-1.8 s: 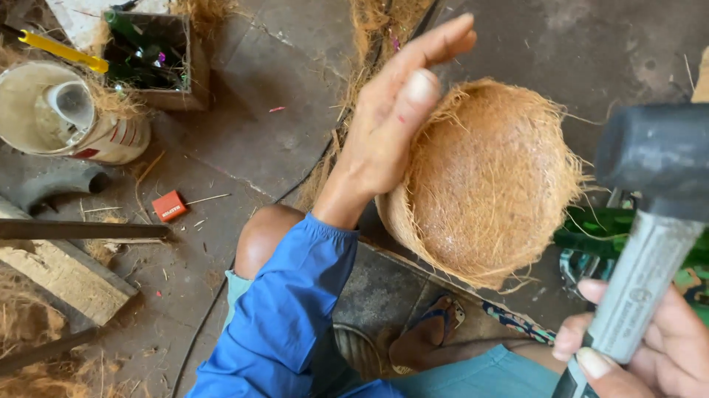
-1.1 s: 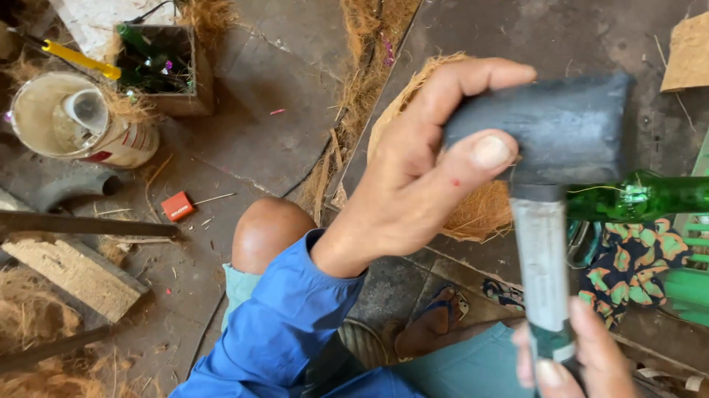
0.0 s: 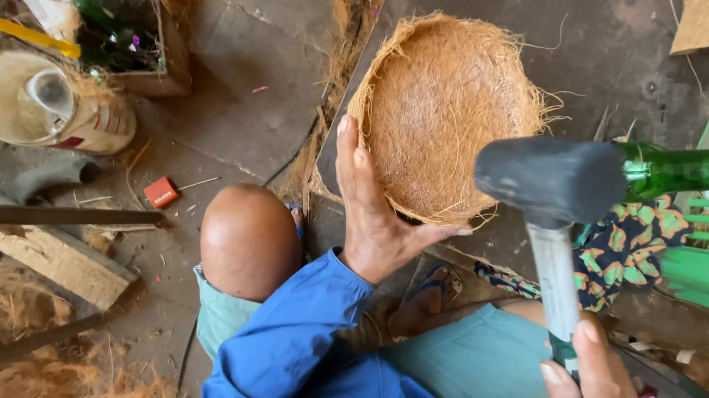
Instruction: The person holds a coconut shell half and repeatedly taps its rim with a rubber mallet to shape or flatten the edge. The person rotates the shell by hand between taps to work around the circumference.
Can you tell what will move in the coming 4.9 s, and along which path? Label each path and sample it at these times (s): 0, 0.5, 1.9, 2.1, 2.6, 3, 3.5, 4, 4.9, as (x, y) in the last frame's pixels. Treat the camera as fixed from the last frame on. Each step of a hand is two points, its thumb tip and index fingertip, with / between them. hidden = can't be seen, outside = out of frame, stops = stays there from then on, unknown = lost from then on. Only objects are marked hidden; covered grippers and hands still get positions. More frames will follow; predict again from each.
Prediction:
round coconut fiber bowl: (441, 119) (438, 125) (445, 131) (450, 131) (434, 135) (439, 135) (441, 132) (450, 131) (430, 142)
black rubber mallet: (551, 241) (506, 236) (449, 170) (455, 154) (522, 121) (467, 120) (490, 120) (605, 185) (639, 136)
left hand: (472, 231)/(362, 158) (463, 238)/(340, 153) (454, 240)/(344, 138) (453, 245)/(346, 144) (337, 61)/outside (342, 66)/outside (344, 70)/outside (312, 48)/(372, 2) (301, 169)/(323, 96)
right hand: (552, 364)/(582, 324) (534, 364)/(543, 330) (507, 291)/(510, 239) (504, 285)/(510, 222) (541, 280)/(574, 214) (510, 260)/(520, 193) (526, 256)/(544, 191) (495, 285)/(521, 266) (492, 235)/(510, 194)

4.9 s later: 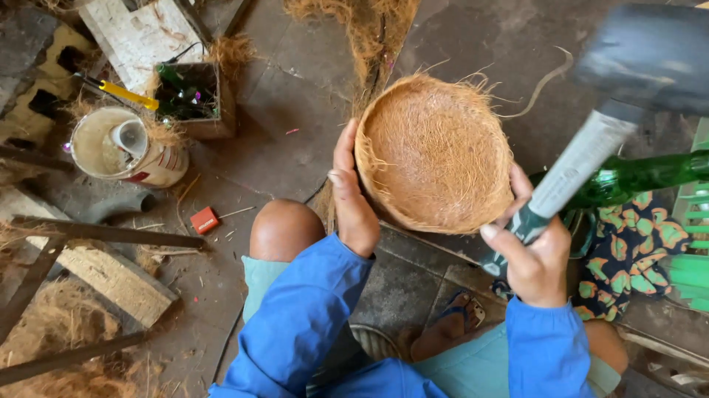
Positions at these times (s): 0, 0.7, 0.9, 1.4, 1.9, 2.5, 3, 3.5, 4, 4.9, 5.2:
round coconut fiber bowl: (434, 155) (427, 161) (427, 159) (423, 150) (428, 148) (427, 155) (418, 155) (417, 155) (420, 154) (426, 152) (438, 160)
black rubber mallet: (595, 142) (469, 188) (453, 204) (467, 228) (476, 236) (453, 189) (440, 176) (458, 166) (478, 168) (561, 224) (541, 232)
left hand: (336, 171)/(351, 122) (328, 120)/(388, 85) (326, 123)/(387, 87) (324, 123)/(381, 86) (323, 126)/(380, 82) (326, 128)/(377, 83) (333, 133)/(359, 76) (337, 134)/(368, 81) (335, 135)/(368, 84) (324, 125)/(373, 76) (331, 110)/(389, 81)
right hand: (489, 227)/(503, 194) (495, 286)/(498, 239) (486, 293)/(491, 251) (504, 325)/(504, 298) (508, 329)/(511, 301) (488, 276)/(487, 232) (486, 267)/(482, 215) (493, 257)/(503, 198) (504, 262)/(515, 209) (506, 300)/(537, 280) (448, 277)/(455, 273)

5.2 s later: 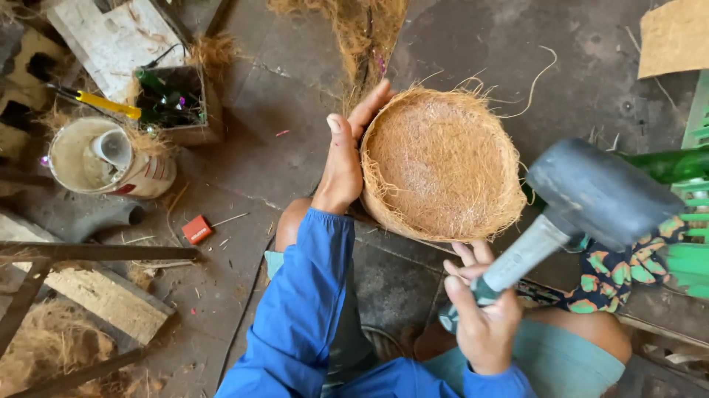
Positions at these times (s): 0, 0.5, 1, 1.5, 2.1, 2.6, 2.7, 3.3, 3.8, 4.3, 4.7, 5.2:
round coconut fiber bowl: (441, 166) (466, 174) (479, 168) (473, 164) (468, 167) (443, 181) (444, 180) (448, 184) (446, 179) (448, 179) (446, 183) (441, 180)
black rubber mallet: (547, 234) (550, 200) (477, 208) (514, 179) (544, 212) (520, 203) (488, 207) (479, 196) (501, 175) (510, 238) (506, 221) (514, 170)
left hand: (330, 121)/(386, 86) (383, 223)/(378, 155) (387, 162)/(407, 97) (386, 159)/(419, 109) (377, 150)/(408, 114) (351, 177)/(376, 114) (353, 174)/(381, 115) (355, 177)/(387, 122) (353, 178)/(387, 120) (356, 175)/(389, 120) (343, 149)/(391, 96) (367, 123)/(416, 81)
right hand: (455, 282)/(462, 278) (515, 280)/(526, 261) (516, 295)/(524, 242) (524, 278)/(534, 217) (478, 261)/(488, 255) (546, 289)/(562, 246) (519, 291)/(518, 242) (519, 278)/(517, 220) (536, 261)/(545, 206) (544, 319)/(545, 266) (541, 304)/(542, 250) (536, 260)/(543, 203)

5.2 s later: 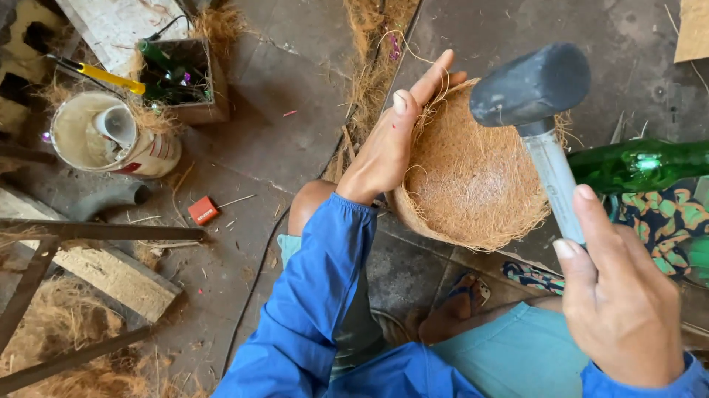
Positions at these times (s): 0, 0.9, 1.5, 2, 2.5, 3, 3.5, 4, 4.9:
round coconut fiber bowl: (476, 164) (491, 166) (484, 159) (487, 162) (480, 160) (480, 153) (479, 150) (472, 151) (445, 139)
black rubber mallet: (547, 155) (560, 247) (565, 267) (541, 274) (629, 237) (597, 246) (554, 246) (619, 223) (595, 206)
left hand: (403, 100)/(451, 56) (409, 103)/(456, 58) (408, 103)/(453, 61) (411, 101)/(459, 60) (422, 228)/(356, 145) (463, 235)/(394, 143) (450, 236)/(383, 130) (456, 240)/(374, 151) (424, 230)/(351, 132)
right hand: (565, 249)/(578, 190) (595, 322)/(598, 279) (590, 332)/(586, 300) (573, 336)/(565, 300) (613, 319)/(657, 276) (613, 323)/(632, 290) (591, 314)/(595, 281) (596, 290)/(615, 270) (574, 286)/(613, 245)

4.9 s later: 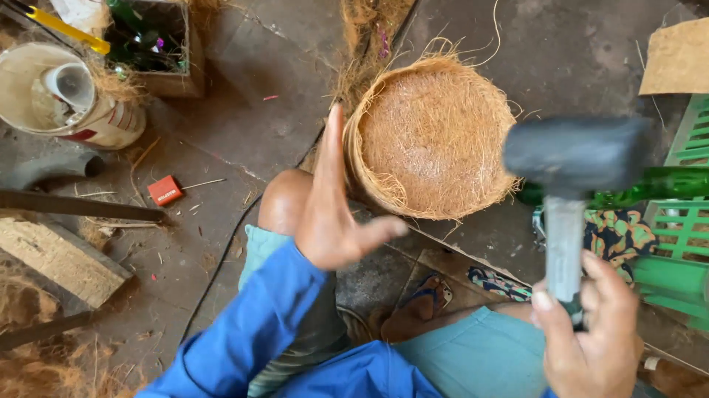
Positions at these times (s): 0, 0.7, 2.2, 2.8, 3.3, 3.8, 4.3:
round coconut fiber bowl: (432, 139) (440, 136) (419, 126) (419, 118) (420, 117) (423, 121) (427, 123)
black rubber mallet: (565, 219) (513, 236) (543, 199) (495, 234) (501, 231) (581, 182) (564, 140)
left hand: (403, 230)/(337, 121) (444, 221)/(347, 150) (332, 140)/(315, 69) (448, 222)/(347, 146) (447, 218)/(345, 146) (417, 225)/(324, 136) (358, 174)/(342, 98)
right hand: (540, 294)/(578, 257) (528, 300)/(542, 268) (516, 269)/(528, 238) (521, 298)/(525, 266) (522, 295)/(528, 264) (523, 248)/(534, 242) (513, 205)/(504, 193)

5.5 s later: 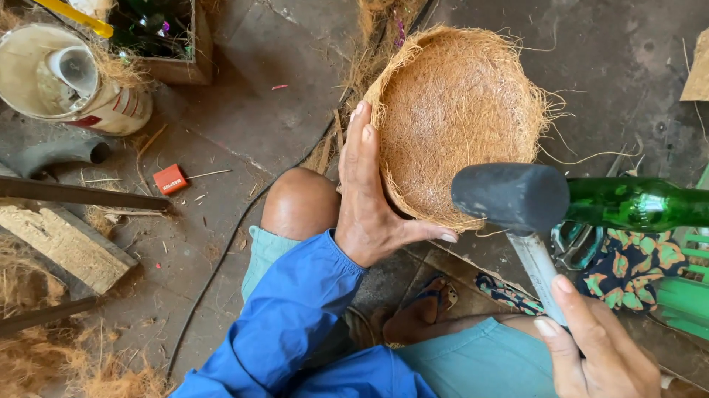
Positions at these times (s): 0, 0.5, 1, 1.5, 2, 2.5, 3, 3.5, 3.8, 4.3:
round coconut fiber bowl: (459, 128) (455, 129) (460, 131) (467, 131) (469, 131) (470, 128) (470, 130) (469, 132) (474, 138) (462, 146)
black rubber mallet: (530, 248) (563, 222) (604, 152) (526, 242) (532, 254) (523, 244) (562, 231) (538, 230) (686, 145) (622, 171)
left hand: (454, 238)/(367, 132) (441, 246)/(344, 128) (363, 169)/(368, 93) (430, 239)/(355, 127) (457, 233)/(363, 136) (455, 233)/(361, 133) (455, 235)/(355, 132) (456, 237)/(367, 129) (439, 253)/(360, 140) (365, 137)/(382, 69)
right hand: (547, 315)/(557, 278) (550, 294)/(575, 266) (531, 219)/(525, 207) (539, 323)/(561, 276) (537, 319)/(553, 286) (538, 314)/(556, 278) (556, 316)/(591, 273) (550, 313)/(587, 262) (601, 199)/(610, 192) (571, 231)/(557, 222)

